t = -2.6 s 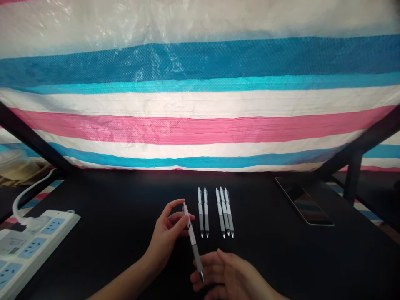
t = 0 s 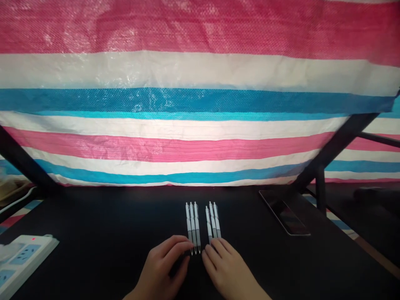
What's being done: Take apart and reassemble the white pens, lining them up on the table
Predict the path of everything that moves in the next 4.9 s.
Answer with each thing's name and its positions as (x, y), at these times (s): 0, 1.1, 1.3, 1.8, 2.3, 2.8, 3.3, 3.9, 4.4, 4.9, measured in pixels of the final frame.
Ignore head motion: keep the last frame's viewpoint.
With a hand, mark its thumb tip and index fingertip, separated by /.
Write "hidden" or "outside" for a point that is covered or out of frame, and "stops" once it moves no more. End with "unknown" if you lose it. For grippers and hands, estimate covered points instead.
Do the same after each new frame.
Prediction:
white pen with grey grip: (209, 230) (192, 252) (186, 256) (188, 262) (188, 259) (187, 258) (187, 259) (187, 258) (181, 252) (181, 250)
left hand: (184, 256)/(195, 247) (175, 232)/(178, 230) (173, 231)/(177, 236) (179, 237)/(181, 242) (177, 236)/(179, 241) (176, 234)/(179, 237) (175, 233)/(177, 237) (171, 229)/(173, 233) (161, 222)/(163, 226) (160, 219)/(161, 222)
right hand: (207, 258)/(201, 253) (208, 265)/(214, 271) (199, 270)/(190, 271) (192, 289)/(199, 294) (193, 278)/(197, 280) (196, 276)/(198, 281) (195, 287)/(199, 281) (198, 295)/(204, 283) stops

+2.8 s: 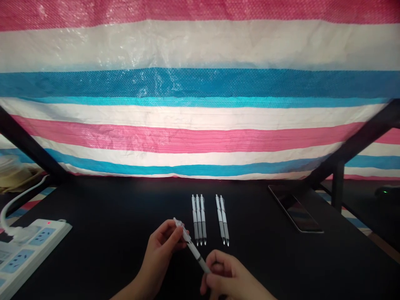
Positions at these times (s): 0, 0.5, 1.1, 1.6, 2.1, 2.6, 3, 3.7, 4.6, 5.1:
white pen with grey grip: (194, 249) (194, 250) (194, 249) (188, 243) (188, 241) (195, 252) (195, 250) (193, 246) stops
left hand: (183, 225)/(186, 229) (182, 224)/(184, 228) (178, 221)/(180, 224) (168, 213)/(170, 217) (167, 210)/(168, 213) (184, 225)/(181, 231) (185, 226)/(185, 231) (182, 224)/(182, 229) (181, 223)/(182, 229) (182, 226)/(185, 227)
right hand: (204, 267)/(205, 272) (203, 278)/(206, 272) (206, 286)/(211, 274) (207, 286)/(212, 275) (208, 288)/(213, 274) (206, 286)/(212, 272) (205, 266)/(210, 275) (205, 258)/(202, 266) (205, 255)/(204, 275) (211, 248)/(214, 283)

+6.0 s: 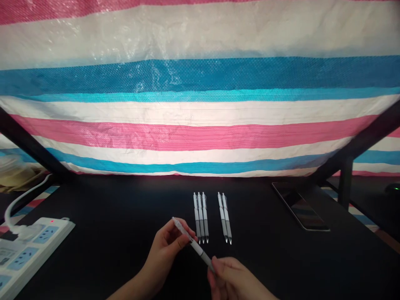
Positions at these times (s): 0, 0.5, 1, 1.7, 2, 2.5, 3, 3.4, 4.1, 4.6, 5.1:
white pen with grey grip: (195, 246) (190, 250) (188, 245) (190, 238) (190, 241) (191, 247) (193, 250) (194, 251) (193, 221) (193, 218) (193, 216)
left hand: (190, 232)/(188, 229) (189, 228)/(183, 210) (187, 222)/(180, 208) (189, 226)/(186, 224) (188, 226)/(187, 222) (190, 225)/(185, 205) (192, 225)/(186, 211) (193, 225)/(187, 212) (193, 205)/(190, 191) (191, 213)/(188, 199) (187, 228)/(190, 226)
right hand: (211, 250)/(207, 281) (214, 254)/(192, 267) (214, 250)/(192, 264) (193, 262)/(200, 275) (199, 257)/(200, 273) (207, 251)/(186, 264) (208, 246)/(187, 266) (207, 247)/(187, 265) (207, 258)/(188, 266) (211, 245)/(208, 249) (223, 228)/(230, 235)

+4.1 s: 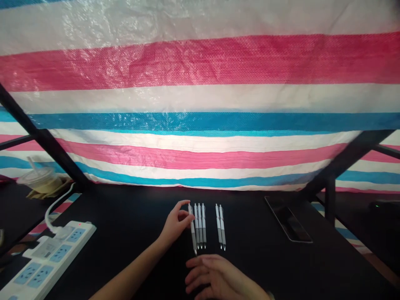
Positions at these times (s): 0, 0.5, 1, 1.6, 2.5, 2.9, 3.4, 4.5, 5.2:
white pen with grey grip: (219, 226) (219, 226) (219, 226) (221, 227) (193, 253) (192, 245) stops
left hand: (194, 216)/(191, 203) (192, 222)/(190, 210) (188, 234)/(191, 233) (187, 233)/(188, 232) (185, 231)/(189, 233) (187, 229)/(189, 230) (183, 226)/(186, 228) stops
right hand: (203, 259)/(188, 265) (207, 248)/(205, 252) (219, 236)/(224, 243) (223, 235)/(225, 244) (198, 259)/(193, 287) (195, 260)/(196, 279) (200, 252)/(192, 275) (199, 254)/(197, 273) (196, 274)/(202, 275)

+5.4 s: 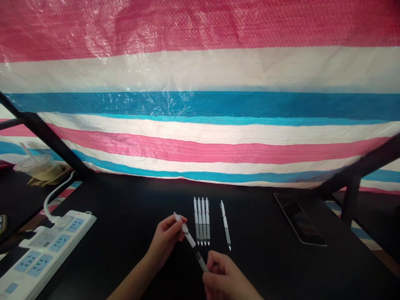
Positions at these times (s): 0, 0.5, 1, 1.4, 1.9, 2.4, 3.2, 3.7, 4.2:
white pen with grey grip: (193, 245) (187, 237) (195, 248) (195, 247) (196, 245) (196, 244) (195, 241) (193, 242) (193, 249)
left hand: (183, 220)/(186, 221) (171, 209)/(176, 209) (189, 225)/(191, 225) (191, 228)/(193, 227) (190, 225)/(193, 225) (189, 224)/(192, 224) (187, 224)/(191, 223) (188, 225)/(190, 228) (192, 225)/(190, 214)
right hand: (201, 276)/(207, 271) (201, 278)/(208, 273) (200, 276)/(208, 272) (201, 265)/(204, 271) (204, 252)/(200, 269) (201, 257)/(203, 265) (204, 254)/(202, 278) (205, 254)/(205, 283) (208, 253)/(191, 263)

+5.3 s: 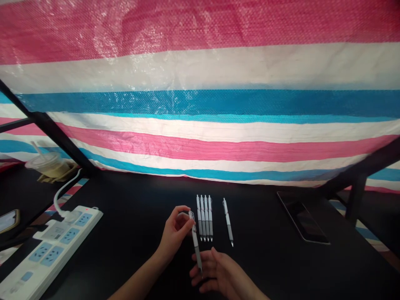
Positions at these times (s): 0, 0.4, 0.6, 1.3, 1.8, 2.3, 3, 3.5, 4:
white pen with grey grip: (196, 244) (196, 245) (195, 244) (192, 218) hidden hidden hidden hidden hidden
white pen with grey grip: (228, 222) (228, 222) (228, 222) (228, 222) (229, 223) (231, 225) (211, 258) (203, 256) (201, 252)
left hand: (194, 219)/(191, 211) (194, 219)/(191, 211) (193, 219)/(190, 211) (196, 205)/(196, 198) (197, 240)/(201, 236) (198, 240)/(201, 241) (192, 252)/(195, 247) (187, 250)/(189, 247) (182, 249)/(184, 247)
right hand: (213, 244)/(194, 260) (212, 244)/(194, 259) (214, 244)/(195, 260) (204, 253)/(202, 268) (235, 230)/(242, 244) (232, 230)/(237, 245) (236, 248)/(235, 280) (223, 257)/(219, 267) (223, 256)/(227, 277)

